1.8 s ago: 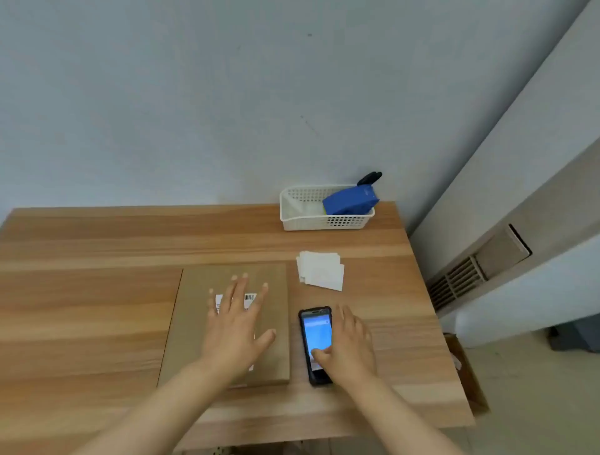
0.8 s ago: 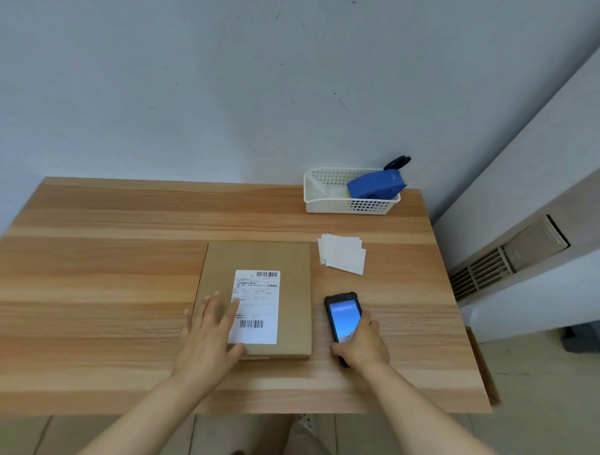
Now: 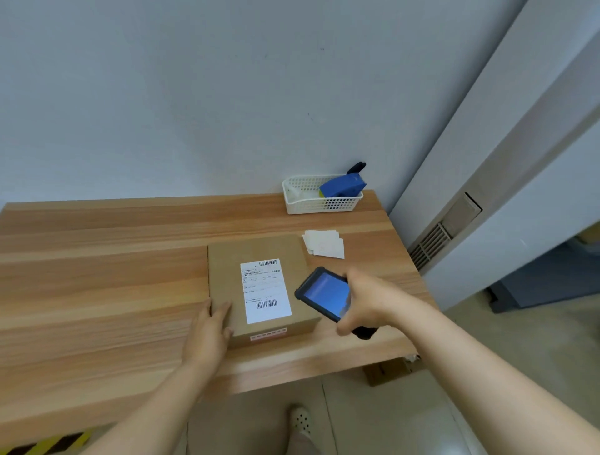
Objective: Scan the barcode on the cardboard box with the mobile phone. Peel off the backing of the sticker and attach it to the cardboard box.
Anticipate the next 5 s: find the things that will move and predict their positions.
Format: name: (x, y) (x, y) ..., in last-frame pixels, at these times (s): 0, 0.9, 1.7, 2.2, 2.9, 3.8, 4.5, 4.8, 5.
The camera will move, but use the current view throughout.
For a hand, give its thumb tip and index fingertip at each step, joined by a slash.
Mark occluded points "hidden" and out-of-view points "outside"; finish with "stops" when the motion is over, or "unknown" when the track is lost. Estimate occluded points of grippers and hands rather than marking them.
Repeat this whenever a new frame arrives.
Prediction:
black mobile phone: (335, 300) (362, 382) (344, 348) (342, 302) (340, 287) (342, 292) stops
white sticker with red stamp: (327, 245) (327, 245) (327, 245) (327, 245) (327, 245) (326, 240) (317, 220) (297, 199) (288, 187)
left hand: (227, 328)/(227, 300) (228, 353)/(225, 317) (227, 342)/(226, 310) (229, 325)/(231, 299) (256, 281)/(248, 259) (272, 265)/(267, 241) (279, 238)/(272, 208) (273, 187)/(263, 163) (261, 166)/(263, 160)
right hand: (338, 330)/(342, 288) (369, 432)/(374, 373) (346, 389)/(357, 344) (336, 321)/(353, 297) (335, 300)/(352, 282) (336, 247)/(340, 230) (329, 212)/(330, 213) (310, 188)/(315, 186) (300, 173)/(305, 170)

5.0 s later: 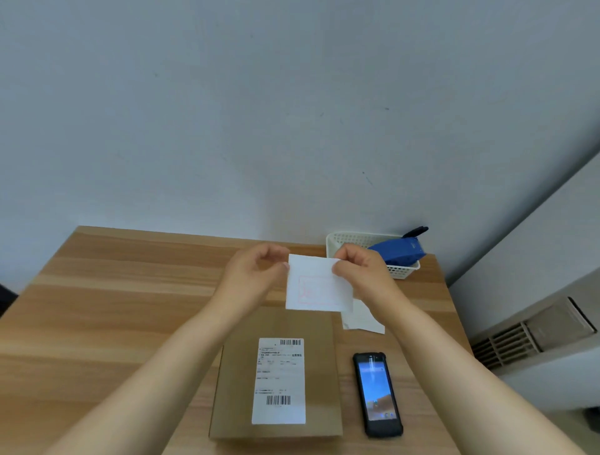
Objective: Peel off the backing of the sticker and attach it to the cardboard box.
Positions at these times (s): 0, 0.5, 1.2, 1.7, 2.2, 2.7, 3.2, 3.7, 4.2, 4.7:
white sticker with red stamp: (319, 283) (291, 278) (286, 254) (283, 257) (236, 277) (255, 263) (354, 285) (407, 301) (395, 283) (360, 255)
translucent sticker backing sheet: hidden hidden hidden hidden hidden (254, 249) (303, 261) (336, 245) (341, 250) (341, 251)
left hand: (287, 262)/(292, 253) (248, 262)/(251, 264) (232, 283)/(236, 284) (229, 276)/(227, 279) (228, 264)/(226, 267) (225, 263)/(227, 266) (276, 253)/(275, 251) (346, 257)/(354, 250) (352, 266)/(365, 254) (353, 255)/(350, 261)
right hand: (337, 269)/(341, 273) (309, 259)/(311, 263) (306, 239)/(313, 247) (305, 245)/(309, 251) (228, 261)/(231, 254) (278, 258)/(275, 266) (382, 298)/(378, 302) (419, 302)/(414, 303) (405, 288)/(402, 289) (353, 266)/(348, 265)

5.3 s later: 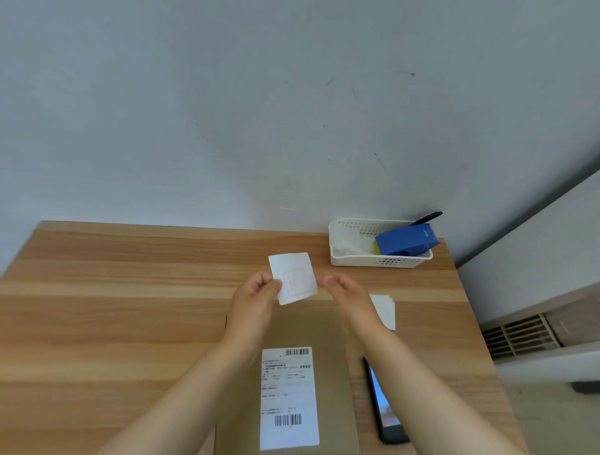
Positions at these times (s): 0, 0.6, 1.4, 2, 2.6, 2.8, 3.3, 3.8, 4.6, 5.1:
white sticker with red stamp: (292, 278) (260, 308) (253, 329) stops
left hand: (277, 283)/(281, 292) (232, 318)/(234, 324) (227, 338)/(218, 322) (224, 339)/(219, 322) (224, 336)/(220, 321) (226, 339)/(219, 326) (240, 344)/(220, 324) (232, 344)/(225, 326) (234, 348)/(244, 317) (234, 351)/(232, 325)
right hand: (324, 277)/(317, 277) (281, 309)/(284, 311) (268, 331)/(272, 341) (274, 331)/(274, 338) (273, 331)/(278, 335) (272, 333)/(279, 336) (264, 340)/(278, 329) (249, 369)/(243, 342) (253, 352)/(263, 324) (254, 345)/(275, 317)

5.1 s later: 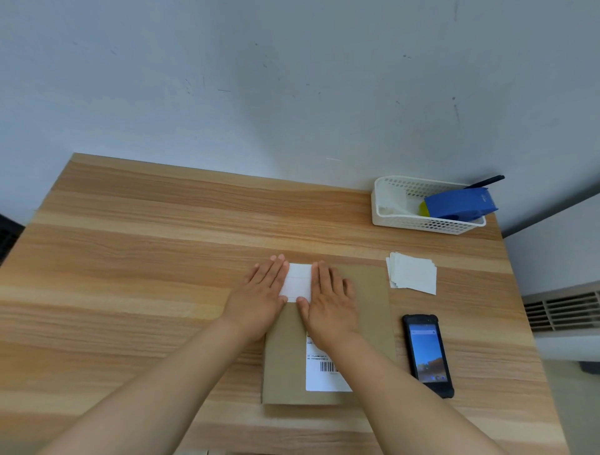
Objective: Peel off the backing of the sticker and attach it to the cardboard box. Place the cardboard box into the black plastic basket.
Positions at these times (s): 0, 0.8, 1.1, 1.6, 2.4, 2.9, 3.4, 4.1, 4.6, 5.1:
left hand: (283, 297)/(277, 273) (277, 291)/(279, 259) (279, 289)/(278, 257) (282, 287)/(288, 256) (290, 290)/(285, 257) (289, 337)/(280, 298) (310, 394)/(284, 336) (259, 432)/(228, 366) outside outside
right hand: (303, 294)/(321, 269) (297, 326)/(304, 291) (303, 320)/(320, 292) (276, 294)/(294, 259) (323, 339)/(325, 299) (330, 345)/(328, 303) (377, 370)/(396, 324) (341, 392)/(339, 329) (142, 429)/(130, 348) outside

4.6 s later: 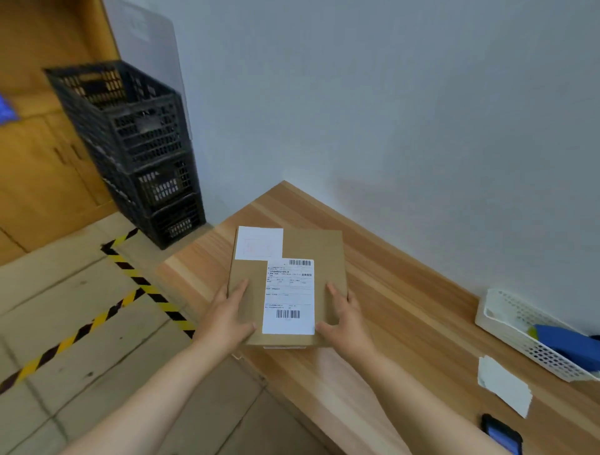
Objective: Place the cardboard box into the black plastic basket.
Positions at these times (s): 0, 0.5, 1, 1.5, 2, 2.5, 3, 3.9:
cardboard box: (288, 287) (288, 287) (288, 287) (288, 287) (288, 287) (288, 287) (288, 287) (103, 75)
left hand: (256, 320)/(242, 273) (61, 260)/(37, 216) outside outside outside outside outside (85, 80)/(99, 67)
right hand: (317, 325)/(328, 282) (134, 255)/(147, 214) (49, 204)/(62, 169) (17, 143)/(21, 113) outside outside (32, 47)/(37, 18) (97, 85)/(113, 82)

